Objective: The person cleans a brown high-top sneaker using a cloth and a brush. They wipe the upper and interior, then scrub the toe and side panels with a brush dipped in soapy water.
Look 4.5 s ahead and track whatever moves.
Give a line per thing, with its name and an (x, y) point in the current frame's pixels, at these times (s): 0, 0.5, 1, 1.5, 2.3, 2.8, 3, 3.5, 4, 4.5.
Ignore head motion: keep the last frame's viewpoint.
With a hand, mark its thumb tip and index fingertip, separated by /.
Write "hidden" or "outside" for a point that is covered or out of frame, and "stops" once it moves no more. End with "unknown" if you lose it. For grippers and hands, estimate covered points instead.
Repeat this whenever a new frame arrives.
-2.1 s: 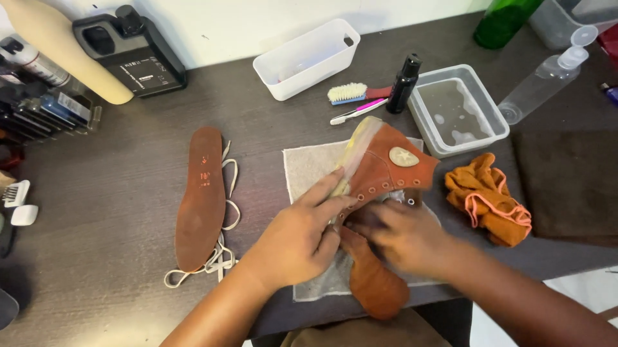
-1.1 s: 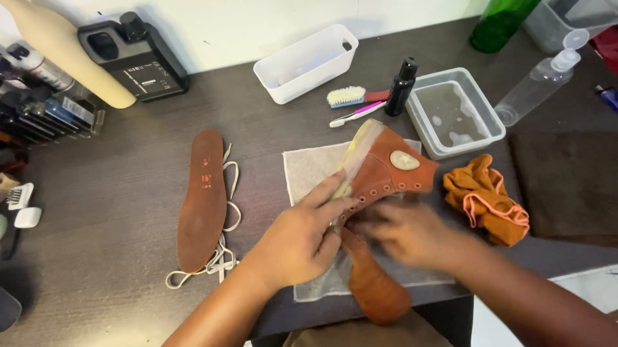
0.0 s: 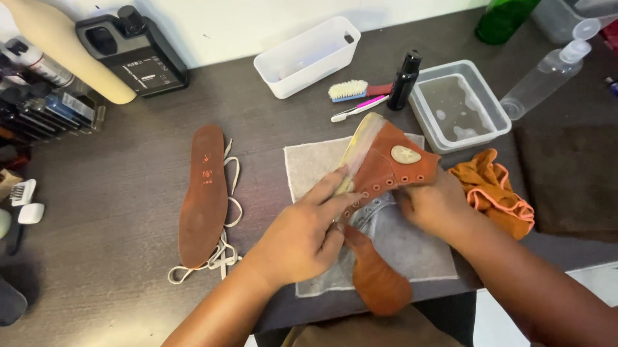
wooden shoe brush: hidden hidden (383, 209) (438, 231) (430, 238) stops
orange cloth: (491, 194) (491, 194) (491, 194) (491, 194) (491, 194) (477, 186) (416, 208) (377, 195) (387, 203) (393, 203)
left hand: (333, 229)/(361, 197) (330, 224)/(357, 193) (336, 227)/(363, 194) (345, 205)/(343, 196) (358, 194)/(346, 187) (355, 194)/(345, 196) (360, 190)/(348, 193) (362, 195)/(348, 199) (358, 191)/(345, 196) (356, 189)/(347, 194)
right hand: (402, 192)/(393, 179) (381, 241)/(357, 228) (392, 221)/(373, 207) (440, 245)/(437, 224) (473, 244)/(482, 225) (483, 212)/(483, 176) (423, 236)/(418, 203) (383, 188)/(368, 186) (418, 208)/(393, 206) (430, 212)/(401, 202)

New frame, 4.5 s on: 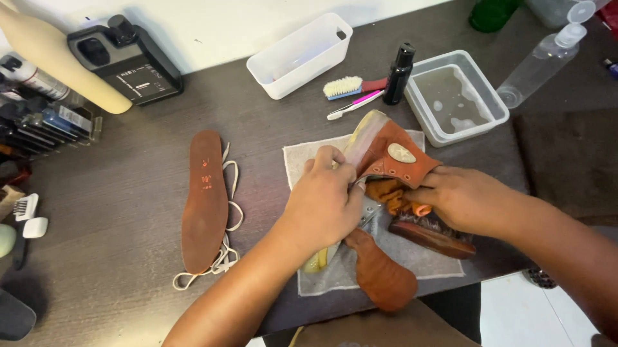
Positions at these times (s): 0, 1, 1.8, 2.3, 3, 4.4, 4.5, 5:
orange cloth: (396, 198) (375, 195) (362, 227) (373, 185) (379, 185) (366, 222) (371, 202) (380, 186)
right hand: (434, 205)/(404, 197) (368, 195)/(363, 195) (373, 220)/(365, 225) (379, 169)/(376, 174) (372, 175)/(374, 174) (380, 217)/(375, 224) (381, 199)/(376, 202) (390, 186)/(375, 180)

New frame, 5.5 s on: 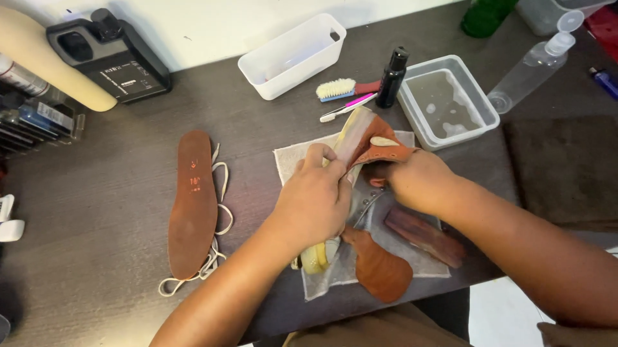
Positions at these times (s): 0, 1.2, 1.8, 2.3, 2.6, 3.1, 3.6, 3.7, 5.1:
brown high-top sneaker: (356, 183) (362, 189) (357, 192) (356, 192) (353, 195) (352, 194) (352, 196) (353, 197) (359, 190)
wooden shoe brush: (424, 237) (424, 237) (449, 227) (522, 167) (483, 96) (442, 96) (442, 98) stops
orange cloth: (378, 181) (486, 193) stops
left hand: (348, 181)/(339, 187) (347, 178)/(341, 185) (338, 188)/(324, 190) (354, 174)/(338, 179) (358, 176)/(340, 179) (356, 175)/(336, 180) (357, 178)/(338, 180) (355, 179)/(340, 178) (359, 179)/(344, 177)
right hand: (388, 179)/(375, 177) (443, 249)/(454, 211) (447, 243)/(450, 207) (525, 189)/(523, 156) (480, 121)/(489, 99) (443, 113)/(462, 109) (439, 117)/(450, 112) (438, 114)/(456, 98) (440, 114)/(444, 101)

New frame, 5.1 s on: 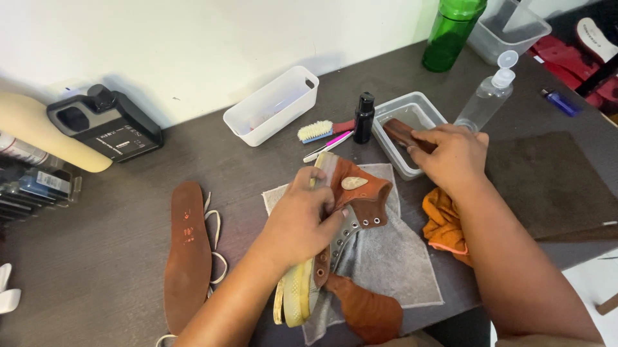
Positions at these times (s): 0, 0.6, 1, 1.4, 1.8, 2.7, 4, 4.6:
wooden shoe brush: (408, 138) (407, 137) (407, 137) (407, 136) (409, 137) (426, 113) (435, 112) (435, 112)
right hand: (411, 147)/(414, 134) (410, 148)/(412, 135) (410, 149)/(411, 136) (411, 148)/(414, 136) (412, 148)/(415, 136) (433, 131)/(444, 111) (433, 130)/(457, 105) (433, 130)/(455, 104)

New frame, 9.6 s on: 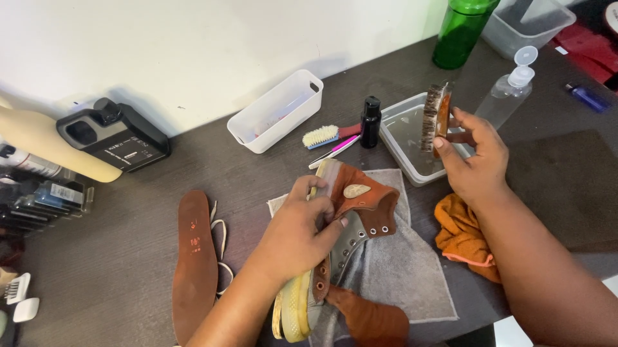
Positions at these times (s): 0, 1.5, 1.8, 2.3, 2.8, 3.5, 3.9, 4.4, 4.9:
wooden shoe brush: (436, 119) (437, 118) (436, 120) (435, 119) (436, 119) (427, 133) (424, 143) stops
right hand: (441, 138)/(460, 111) (440, 137)/(458, 114) (439, 137)/(458, 115) (439, 138)/(457, 115) (438, 137)/(456, 116) (429, 147)/(439, 130) (428, 152)/(433, 139) (424, 155)/(433, 141) (420, 155)/(429, 140)

